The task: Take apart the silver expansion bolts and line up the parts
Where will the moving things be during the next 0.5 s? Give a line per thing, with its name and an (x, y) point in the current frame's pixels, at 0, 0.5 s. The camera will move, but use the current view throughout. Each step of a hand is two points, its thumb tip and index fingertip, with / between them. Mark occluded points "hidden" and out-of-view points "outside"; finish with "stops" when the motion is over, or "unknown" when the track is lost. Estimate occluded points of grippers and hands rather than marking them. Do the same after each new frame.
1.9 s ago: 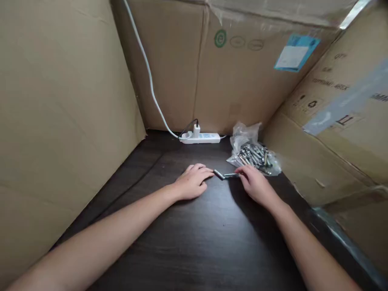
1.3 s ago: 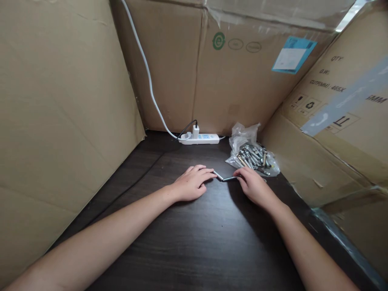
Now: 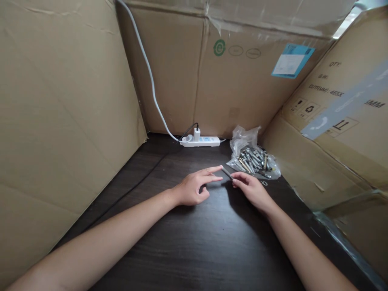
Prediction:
silver expansion bolt: (233, 180) (219, 193)
silver bolt sleeve: (226, 172) (218, 186)
left hand: (203, 190)/(225, 181) (216, 198)/(229, 181)
right hand: (232, 180)/(230, 178) (221, 188)/(216, 183)

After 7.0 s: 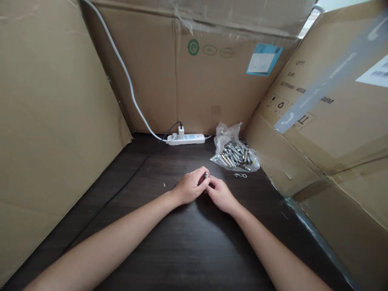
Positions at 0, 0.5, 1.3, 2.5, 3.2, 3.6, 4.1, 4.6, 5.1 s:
silver expansion bolt: (206, 177) (196, 175) (196, 173) (198, 175) (199, 179) stops
silver flat washer: (244, 176) (244, 176) (244, 176) hidden (240, 174) (231, 167) (204, 182) hidden hidden
small silver spring washer: (236, 175) (236, 175) (236, 175) (236, 175) (236, 175) (236, 175) (236, 175) (235, 175) (209, 177)
left hand: (209, 181)/(209, 180) (199, 176)/(199, 182) (199, 173)/(197, 181) (199, 175)/(203, 177) (201, 177)/(200, 185) (200, 178)/(201, 185) (202, 183)/(202, 188) (200, 178)/(203, 184) (202, 178)/(202, 187)
right hand: (202, 183)/(201, 188) (215, 178)/(211, 174) (243, 172)/(244, 172) (220, 175)/(215, 169) (242, 177)/(241, 176) (231, 170)/(231, 171) (205, 181)/(209, 189) (237, 174)/(236, 174) (214, 178)/(211, 177)

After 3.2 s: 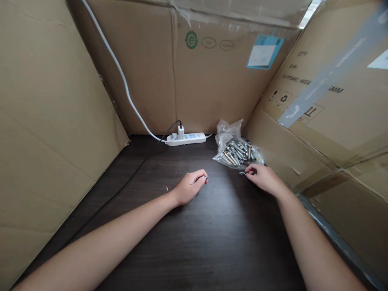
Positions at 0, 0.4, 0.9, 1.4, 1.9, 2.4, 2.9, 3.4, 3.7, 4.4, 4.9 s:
silver expansion bolt: (205, 179) (205, 180) (208, 183) (205, 181) (206, 180) (208, 181) (206, 181) (207, 181) (208, 182) (208, 187) (209, 186)
silver flat washer: (246, 172) (237, 165) (210, 183) hidden hidden hidden hidden hidden hidden hidden hidden
small silver spring washer: (241, 174) (241, 174) (241, 174) (240, 173) (215, 176) (210, 181) hidden hidden hidden hidden hidden
left hand: (206, 178)/(206, 186) (206, 179)/(207, 186) (207, 184)/(208, 189) (205, 178)/(209, 185) (207, 178)/(208, 187) (207, 179)/(205, 188) (206, 178)/(205, 186) (205, 180)/(204, 189) (206, 181)/(206, 189) (207, 186)/(205, 194) (207, 186)/(208, 193)
right hand: (248, 175)/(246, 174) (237, 168)/(237, 169) (212, 181)/(215, 189) (243, 173)/(241, 172) (220, 178)/(217, 176) (214, 181)/(206, 178) (213, 185)/(207, 178) (211, 185)/(210, 183) (215, 180)/(216, 186) (210, 185)/(218, 197) (211, 188)/(213, 192)

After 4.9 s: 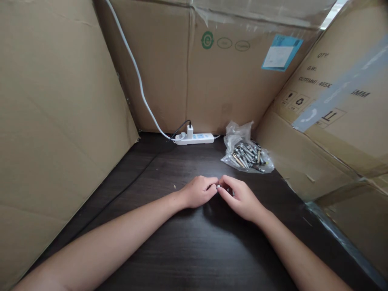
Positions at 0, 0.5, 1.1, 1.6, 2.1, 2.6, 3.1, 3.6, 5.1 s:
left hand: (215, 186)/(216, 193) (215, 184)/(214, 192) (215, 186)/(215, 193) (216, 186)/(215, 193) (215, 183)/(217, 190) (214, 182)/(216, 185) stops
right hand: (219, 189)/(222, 193) (219, 189)/(222, 192) (218, 188)/(222, 194) (218, 186)/(222, 195) (220, 185)/(221, 189) (221, 184)/(216, 180) (219, 187)/(217, 182) (219, 187)/(219, 190) (220, 183)/(224, 195)

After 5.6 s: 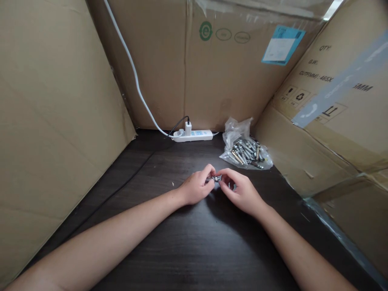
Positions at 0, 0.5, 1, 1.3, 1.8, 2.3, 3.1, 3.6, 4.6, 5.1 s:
right hand: (222, 183)/(216, 178) (221, 183)/(220, 185) (220, 181)/(221, 188) (220, 181)/(221, 187) (218, 180)/(222, 192) (217, 181)/(222, 192) (216, 182)/(219, 191) (216, 181)/(221, 195) (217, 181)/(221, 190) (216, 181)/(221, 192)

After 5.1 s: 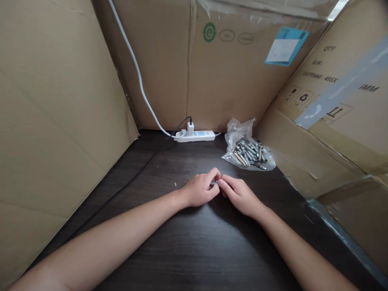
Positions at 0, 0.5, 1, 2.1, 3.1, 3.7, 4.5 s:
silver expansion bolt: (216, 183) (216, 183) (217, 185) (217, 185) (212, 173) (218, 178) (223, 182)
silver bolt sleeve: (213, 184) (213, 183) (213, 185) (213, 185) (209, 176) (214, 179) (228, 184)
silver hex nut: (218, 182) (218, 183) (219, 185) (220, 185) (215, 171) (220, 178) (220, 182)
left hand: (218, 186)/(219, 183) (219, 188)/(219, 183) (218, 190)/(219, 185) (218, 189)/(219, 186) (216, 176)/(214, 174) (220, 182)/(219, 180) (220, 176)/(215, 185)
right hand: (219, 182)/(224, 193) (219, 182)/(224, 192) (257, 163)/(256, 166) (260, 168)/(257, 164) (228, 177)/(225, 174) (223, 179)/(224, 188) (220, 183)/(220, 182)

